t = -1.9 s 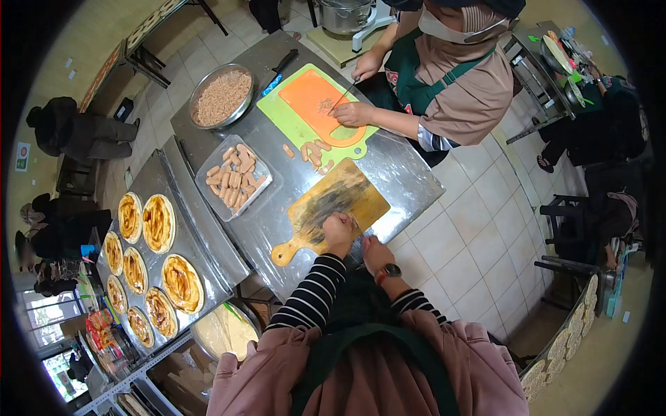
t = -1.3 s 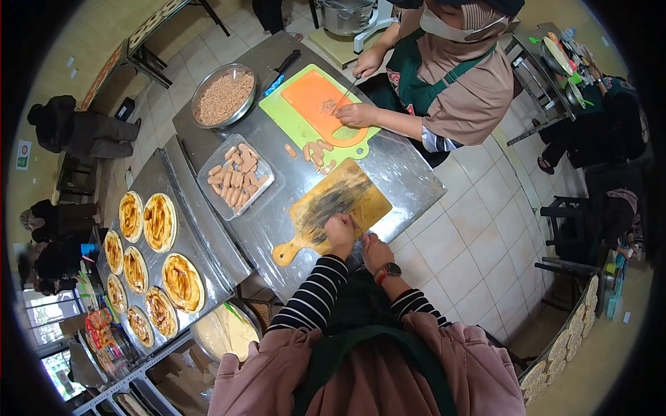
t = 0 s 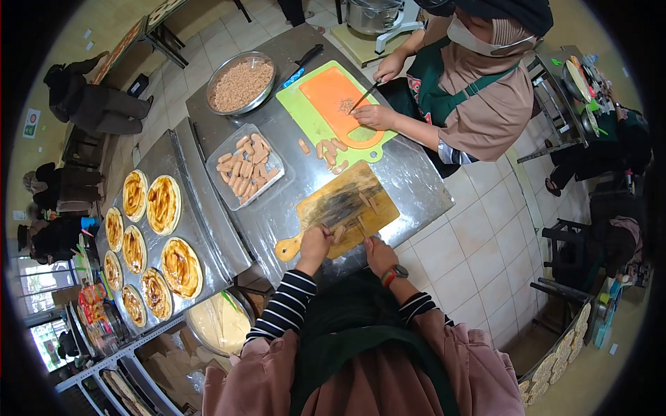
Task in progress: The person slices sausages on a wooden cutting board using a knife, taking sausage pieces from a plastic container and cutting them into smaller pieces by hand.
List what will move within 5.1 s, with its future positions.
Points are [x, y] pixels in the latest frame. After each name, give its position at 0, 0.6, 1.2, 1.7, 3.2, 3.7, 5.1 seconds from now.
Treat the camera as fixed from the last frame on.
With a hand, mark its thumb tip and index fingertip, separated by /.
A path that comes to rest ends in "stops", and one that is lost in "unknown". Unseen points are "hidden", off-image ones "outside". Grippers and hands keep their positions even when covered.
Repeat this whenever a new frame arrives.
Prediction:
left hand: [330, 235]/[328, 230] [349, 231]/[349, 235] [350, 232]/[350, 237] [348, 231]/[348, 235] [349, 234]/[348, 236] [346, 233]/[348, 237] [239, 162]/[229, 155]

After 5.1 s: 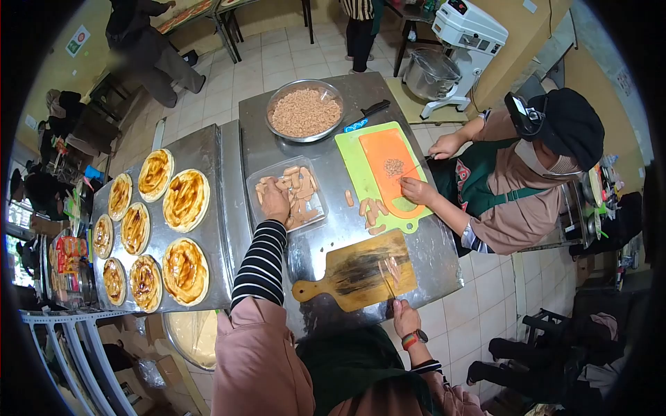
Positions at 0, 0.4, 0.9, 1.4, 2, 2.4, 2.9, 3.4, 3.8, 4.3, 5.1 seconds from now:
red-handled knife: [392, 294] [382, 302] [380, 308] [382, 299] [374, 304] [371, 300] [374, 306] [371, 304] [371, 300] [373, 309] [370, 304]
left hand: [284, 191]/[275, 180] [284, 188]/[272, 183] [292, 193]/[285, 188] [362, 292]/[362, 284] [367, 289]/[361, 290] stops
right hand: [396, 301]/[399, 305] [387, 307]/[390, 312] [384, 316]/[388, 318] [385, 307]/[385, 311] [377, 310]/[378, 314] [375, 308]/[375, 312] [377, 315]/[379, 318] [375, 312]/[376, 315] [373, 305]/[373, 308] [376, 318]/[380, 321] [374, 311]/[373, 315]

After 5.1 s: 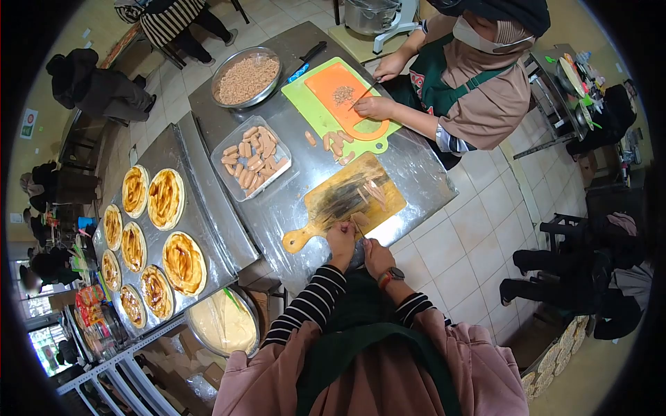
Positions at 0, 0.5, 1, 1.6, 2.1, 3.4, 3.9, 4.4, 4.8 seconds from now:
red-handled knife: [362, 234] [361, 232] [359, 231] [363, 240] [383, 244] [372, 233] stops
pink sausage piece: hidden hidden hidden hidden hidden [334, 205] [354, 222] stops
left hand: [352, 224]/[350, 226] [352, 224]/[350, 226] [352, 224]/[349, 227] [351, 224]/[349, 226] [365, 224]/[351, 216] [345, 203]/[341, 199] [361, 223]/[360, 227] stops
right hand: [367, 240]/[370, 246] [366, 239]/[369, 243] [362, 234]/[366, 242] [370, 248]/[376, 254] [388, 253]/[393, 260] [377, 240]/[379, 245] [373, 236]/[377, 241] [372, 235]/[375, 240] [376, 236]/[382, 241]

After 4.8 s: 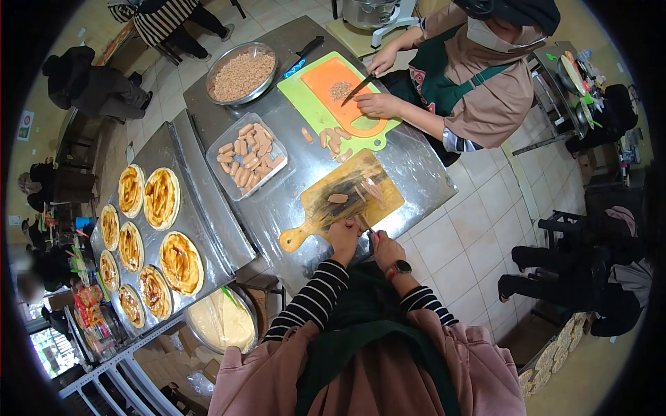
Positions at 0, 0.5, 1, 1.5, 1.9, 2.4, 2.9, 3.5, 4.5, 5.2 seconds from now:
red-handled knife: [369, 229] [366, 231] [368, 229] [366, 232] [365, 231] [381, 204] [381, 211] [377, 208] [377, 214] [357, 213]
pink sausage piece: [353, 223] [352, 222] [353, 224] [353, 225] [353, 225] [368, 201] [380, 196] stops
left hand: [356, 224]/[355, 227] [357, 222]/[356, 227] [357, 226]/[354, 226] [357, 227]/[355, 227] [356, 226]/[355, 227] [368, 203]/[366, 202] [334, 198]/[338, 190] [373, 201]/[366, 200] [350, 199]/[345, 195] [343, 203]/[337, 200]
right hand: [374, 235]/[381, 240] [371, 236]/[376, 241] [373, 237]/[382, 241] [373, 237]/[379, 241] [370, 236]/[376, 240] [387, 211]/[396, 217] [383, 213]/[384, 220] [379, 212]/[383, 220] [379, 218]/[383, 225] [360, 217]/[367, 225]

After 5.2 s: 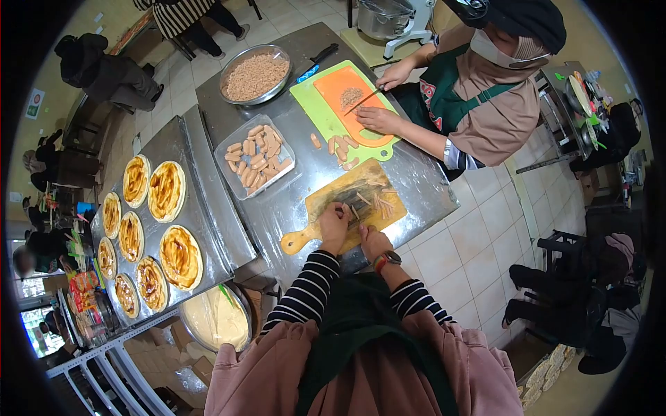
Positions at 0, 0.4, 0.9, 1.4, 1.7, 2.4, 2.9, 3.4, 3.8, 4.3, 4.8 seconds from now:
red-handled knife: [359, 220] [368, 236] [367, 236] [369, 237] [367, 238] [365, 233] [367, 236] [368, 238] [378, 226] [367, 236] [365, 238]
pink sausage piece: [340, 212] [357, 228] stops
left hand: [347, 210]/[340, 207] [360, 228]/[355, 224] stops
right hand: [363, 225]/[368, 233] [374, 245]/[379, 248] [373, 243]/[375, 246] [375, 246]/[381, 249] [372, 244]/[377, 248] [367, 237]/[374, 244] [371, 243]/[376, 248] [373, 246]/[381, 251] [382, 235]/[390, 240] [372, 243]/[377, 248] [369, 244]/[376, 248]

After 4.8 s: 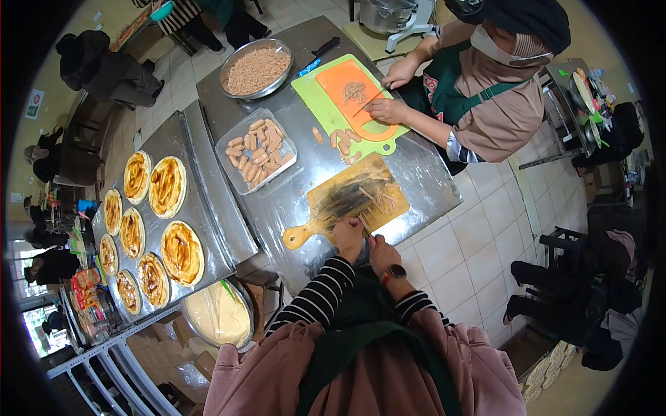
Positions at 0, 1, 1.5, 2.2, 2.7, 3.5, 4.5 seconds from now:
red-handled knife: [367, 233] [390, 214] [398, 222] [383, 224] [370, 241] [361, 235] [369, 241]
pink sausage piece: [358, 222] [369, 198] hidden hidden hidden hidden hidden
pink sausage piece: hidden hidden hidden [260, 152] [343, 223] [346, 224] [350, 223]
left hand: [359, 221]/[357, 222] [375, 197]/[358, 187] [247, 154]/[247, 150] [267, 161]/[268, 157] [351, 231]/[349, 226] stops
right hand: [372, 239]/[378, 243] [392, 224]/[407, 220] [400, 234]/[414, 232] [382, 234]/[395, 235] [375, 245]/[381, 247] [367, 242]/[370, 245] [372, 247]/[375, 251]

